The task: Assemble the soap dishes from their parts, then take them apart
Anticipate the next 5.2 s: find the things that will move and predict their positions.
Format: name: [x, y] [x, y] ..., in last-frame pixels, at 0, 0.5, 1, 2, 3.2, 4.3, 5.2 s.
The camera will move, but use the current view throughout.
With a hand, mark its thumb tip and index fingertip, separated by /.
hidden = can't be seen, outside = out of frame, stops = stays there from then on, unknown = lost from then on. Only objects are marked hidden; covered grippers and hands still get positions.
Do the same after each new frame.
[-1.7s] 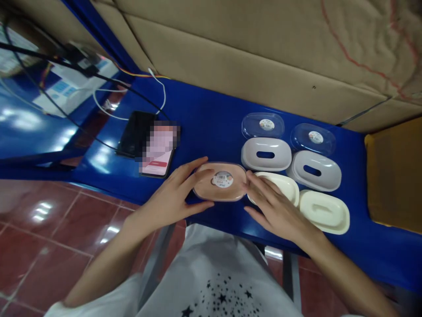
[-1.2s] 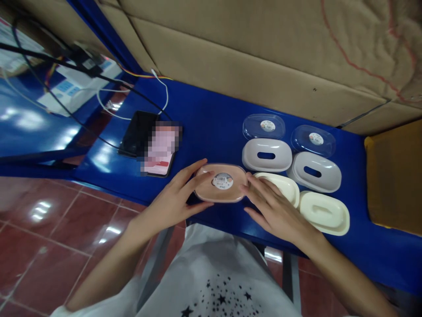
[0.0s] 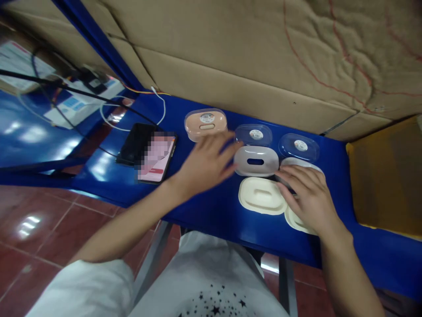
gray slotted soap tray: [256, 161] [256, 161] [264, 155] [246, 176] [245, 178] [245, 179] [241, 176]
clear lid with sticker: [254, 136] [254, 136] [254, 136] [254, 136] [254, 136] [245, 179] [243, 179]
cream soap dish base: [262, 195] [249, 190] [240, 176] [244, 173] [244, 176] hidden hidden
left hand: [234, 163]/[240, 142] [236, 204]/[244, 188] [228, 189]/[242, 168] [228, 189]/[242, 159] [246, 161]/[258, 138] [233, 189]/[243, 165] [226, 185]/[239, 164]
right hand: [279, 185]/[273, 173] [276, 183]/[271, 169] [276, 175]/[272, 170] [263, 197]/[254, 191] [254, 198]/[252, 190] [255, 197]/[259, 171] [253, 196]/[251, 173]

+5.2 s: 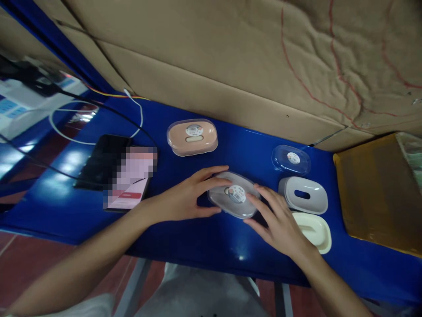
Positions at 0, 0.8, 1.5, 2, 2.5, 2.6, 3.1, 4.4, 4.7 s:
gray slotted soap tray: [234, 196] [234, 193] [235, 194] [236, 193] [236, 192] [236, 192] [235, 192] [240, 166] [237, 158]
clear lid with sticker: [235, 194] [236, 190] [237, 192] [238, 192] [238, 190] [238, 190] [238, 191] [240, 161] [238, 153]
left hand: [219, 209]/[233, 185] [221, 206]/[232, 184] [224, 207]/[234, 181] [225, 210]/[234, 181] [227, 210]/[235, 180] [227, 210]/[236, 180] [226, 212]/[235, 180] [227, 177]/[235, 154] [227, 171]/[230, 147]

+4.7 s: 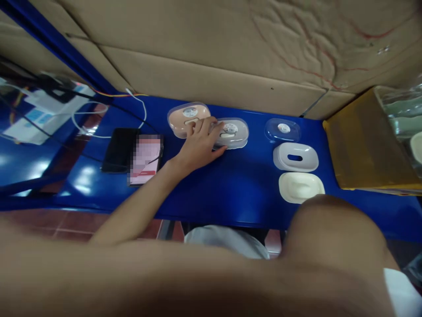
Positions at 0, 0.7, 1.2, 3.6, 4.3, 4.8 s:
gray slotted soap tray: [231, 134] [230, 135] [224, 127] stops
clear lid with sticker: [231, 129] [230, 130] [226, 122] stops
gray slotted soap tray: [295, 158] [295, 158] [295, 158] [295, 158] [295, 158] [281, 149]
cream soap dish base: [301, 188] [301, 188] [301, 188] [259, 171] [260, 179] [247, 167]
left hand: [223, 147]/[223, 126] [223, 147]/[222, 126] [224, 146]/[231, 133] [283, 228]/[306, 222] [247, 194]/[245, 181] [235, 178]/[238, 166]

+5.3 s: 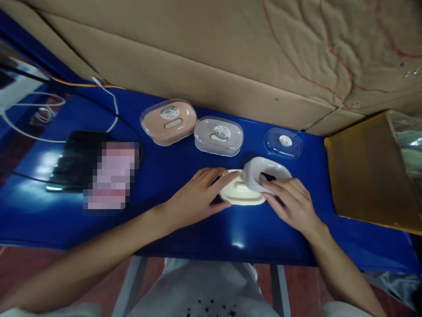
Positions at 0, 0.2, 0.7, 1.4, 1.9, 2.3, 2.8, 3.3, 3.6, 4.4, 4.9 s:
gray slotted soap tray: [266, 176] [259, 182] [247, 187] [246, 185] [244, 181] [242, 180] [242, 181] [243, 185] [247, 192] stops
clear lid with sticker: [284, 143] [284, 143] [284, 143] [284, 143] [284, 143] [284, 143] [282, 158] [260, 181] [250, 190] stops
cream soap dish base: [239, 188] [234, 192] [246, 188] [245, 186] [243, 181] [241, 180] [241, 181] hidden hidden hidden hidden
left hand: [227, 202]/[238, 175] [229, 202]/[238, 172] [232, 204]/[240, 173] [227, 199]/[241, 175] [225, 195]/[239, 171] [224, 192]/[237, 171] [224, 194]/[235, 170] [226, 198]/[237, 166] [233, 207]/[241, 170] [232, 211]/[244, 175] [232, 208]/[244, 176]
right hand: [266, 195]/[263, 185] [258, 201]/[254, 194] [246, 211]/[238, 197] [257, 205]/[258, 175] [253, 201]/[255, 173] [254, 200]/[251, 176] [278, 172]/[288, 151] [259, 203]/[266, 170] [251, 212]/[252, 181] [246, 214]/[249, 183] [249, 212]/[247, 184]

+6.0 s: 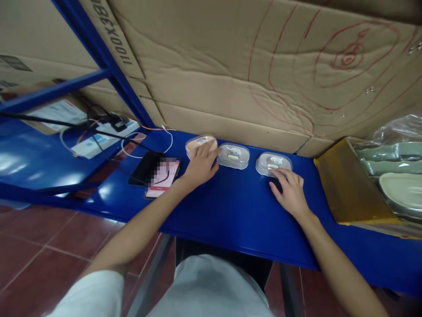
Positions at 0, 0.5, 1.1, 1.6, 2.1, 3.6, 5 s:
pink slotted soap tray: [200, 147] [200, 147] [200, 147] [205, 153] hidden [201, 170] [201, 170]
clear lid with sticker: [202, 142] [203, 148] [209, 181] [209, 180] [209, 180] [212, 133] [204, 151]
cream soap dish base: hidden hidden hidden hidden [207, 163] [207, 154] [220, 204]
left hand: [218, 162]/[221, 149] [203, 156]/[199, 143] [208, 193]/[209, 180] [209, 161]/[204, 150] unknown
right hand: [273, 183]/[270, 170] [264, 192]/[259, 179] [262, 195]/[255, 182] [261, 195]/[255, 184] [237, 201]/[228, 187] [213, 144]/[213, 128] [234, 170]/[230, 147]

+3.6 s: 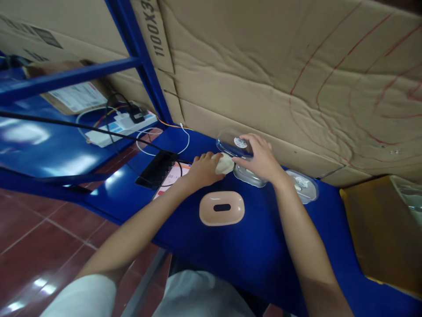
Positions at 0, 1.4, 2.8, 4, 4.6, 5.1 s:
clear lid with sticker: [236, 144] [222, 160] stops
cream soap dish base: [224, 164] [233, 227] [215, 221] [200, 218] [219, 220] [217, 219]
gray slotted soap tray: [250, 175] [250, 175] [250, 175] [262, 187] [254, 209] [245, 204]
clear lid with sticker: [251, 173] [257, 177] [259, 164] [265, 167] stops
left hand: [222, 175]/[222, 157] [228, 245]/[237, 225] [203, 234]/[220, 218] [254, 218]/[260, 200] [226, 221]/[229, 202] [220, 221]/[225, 205]
right hand: [235, 157]/[238, 139] [252, 189]/[250, 160] [253, 170]/[254, 163] [260, 196]/[255, 172] [255, 222]/[245, 201] [248, 222]/[239, 196]

